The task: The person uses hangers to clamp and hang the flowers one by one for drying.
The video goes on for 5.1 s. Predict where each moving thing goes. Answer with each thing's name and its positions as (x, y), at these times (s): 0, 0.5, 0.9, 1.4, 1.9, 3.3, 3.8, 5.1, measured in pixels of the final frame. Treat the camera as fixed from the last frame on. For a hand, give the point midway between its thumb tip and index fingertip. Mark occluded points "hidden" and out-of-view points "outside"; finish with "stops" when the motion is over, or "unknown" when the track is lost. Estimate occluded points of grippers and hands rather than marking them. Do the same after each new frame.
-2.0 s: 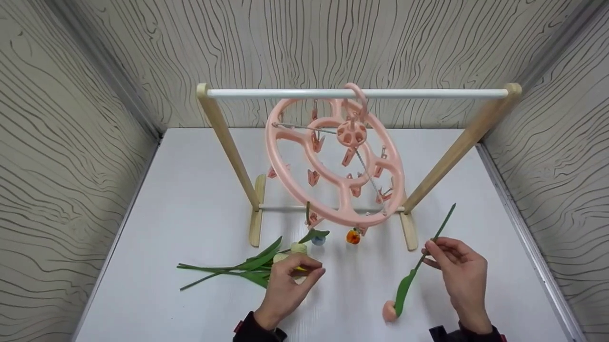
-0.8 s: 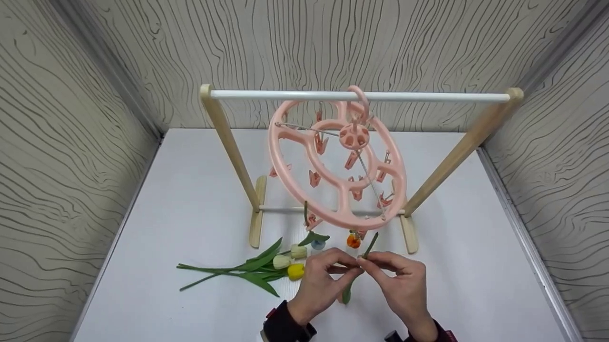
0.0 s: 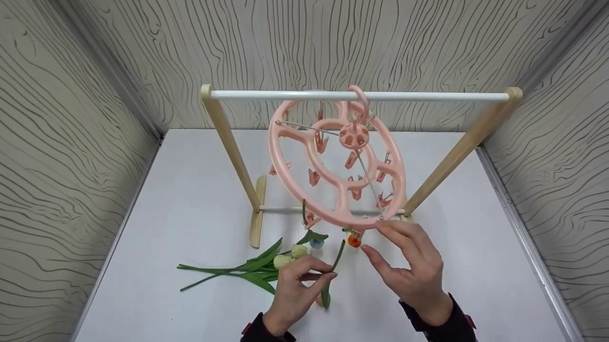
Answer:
pink tulip: (327, 282) (310, 280) (305, 276) stops
left hand: (343, 281) (321, 277) (316, 272) stops
right hand: (378, 244) (340, 227) (343, 225) (374, 227) (399, 222) (409, 194) (409, 193) (438, 192)

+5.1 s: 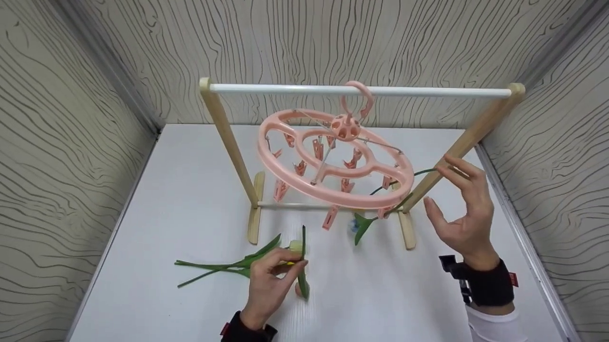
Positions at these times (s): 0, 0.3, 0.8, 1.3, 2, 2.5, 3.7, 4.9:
pink tulip: (303, 272) (302, 270) (300, 269) (299, 268) (297, 268) (297, 263) (316, 246) (328, 246)
left hand: (313, 269) (312, 267) (310, 266) (310, 265) (307, 265) (308, 261) (328, 245) (338, 249)
right hand: (438, 189) (437, 219) (353, 233) (327, 220) (318, 212) (332, 217) (349, 220) (348, 223)

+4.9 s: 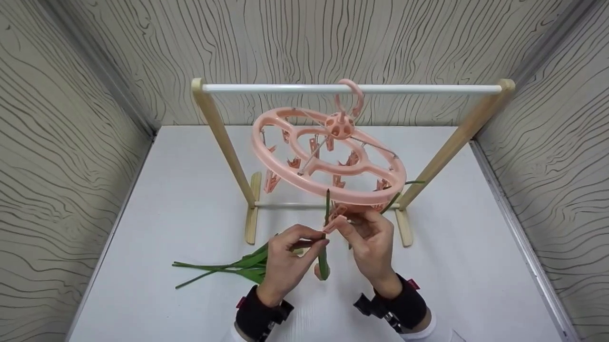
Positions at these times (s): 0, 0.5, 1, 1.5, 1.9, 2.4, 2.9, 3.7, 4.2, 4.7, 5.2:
pink tulip: (324, 245) (324, 242) (330, 241) (339, 239) (354, 237) (368, 233) (381, 230) (392, 220) (395, 214) (395, 217) (393, 219)
left hand: (334, 248) (335, 244) (341, 243) (343, 243) (334, 249) (318, 255) (315, 258) stops
right hand: (343, 222) (344, 224) (348, 224) (354, 225) (367, 222) (385, 217) (403, 209) (419, 196) (425, 189) (425, 192) (420, 194)

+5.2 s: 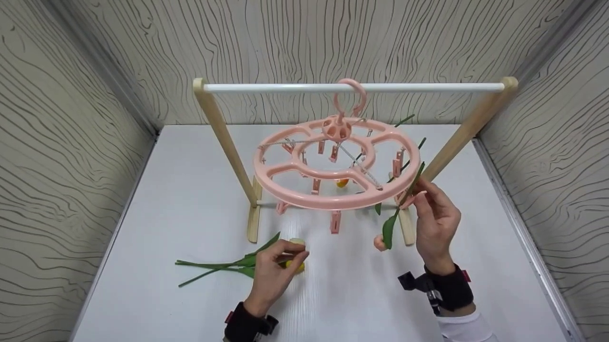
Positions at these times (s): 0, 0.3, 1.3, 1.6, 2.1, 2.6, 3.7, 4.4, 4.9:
pink tulip: (394, 217) (393, 219) (380, 216) (372, 209) (358, 221) stops
white tulip: (242, 265) (242, 265) (242, 265) (242, 265) (242, 265) (242, 265) (241, 265) (259, 253) (283, 252)
left hand: (315, 259) (315, 259) (304, 257) (288, 255) (257, 259) (234, 279) (231, 277) (252, 259) (277, 257)
right hand: (422, 192) (418, 195) (410, 203) (409, 204) (392, 238) (360, 265) (349, 274) (332, 268) (317, 272)

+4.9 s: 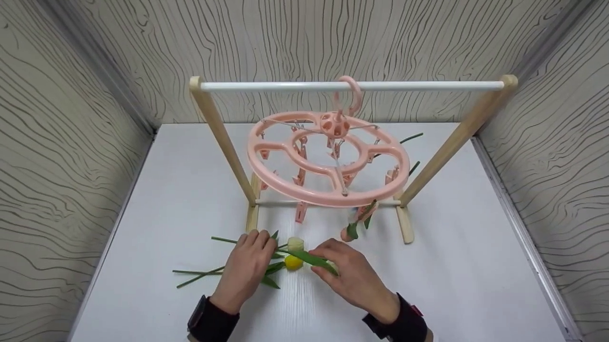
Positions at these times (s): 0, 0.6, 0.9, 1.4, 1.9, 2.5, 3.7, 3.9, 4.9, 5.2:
white tulip: (285, 252) (304, 251) (307, 254) (311, 250) (313, 253) (306, 259) (287, 246) (287, 245) (296, 239) (305, 236)
left hand: (276, 256) (299, 255) (304, 256) (313, 262) (302, 244) (302, 242) (285, 234) (286, 233) (302, 226) (314, 225)
right hand: (317, 271) (316, 264) (316, 265) (319, 262) (316, 260) (308, 262) (295, 201) (298, 201) (320, 220) (325, 219)

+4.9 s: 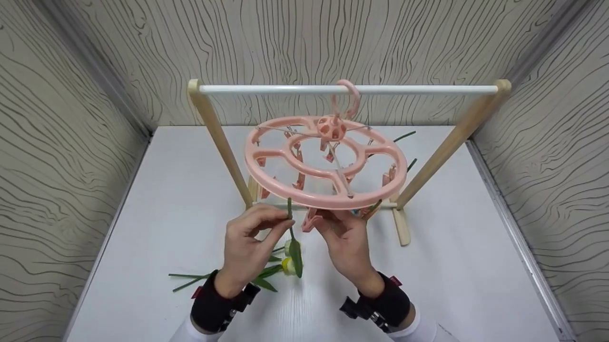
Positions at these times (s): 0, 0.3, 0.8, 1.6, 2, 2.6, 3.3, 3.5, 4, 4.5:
white tulip: (294, 240) (303, 237) (313, 238) (317, 237) (318, 236) (319, 229) stops
yellow tulip: (259, 276) (259, 276) (259, 276) (259, 276) (259, 276) (259, 276) (259, 276) (259, 276) (239, 277) (241, 275)
left hand: (300, 228) (312, 227) (324, 232) (326, 228) (323, 229) (307, 237) (250, 261) (241, 275) (237, 289) (240, 283)
right hand: (318, 222) (323, 221) (327, 224) (330, 225) (330, 227) (334, 228) (346, 254) (348, 262) (349, 272) (345, 278)

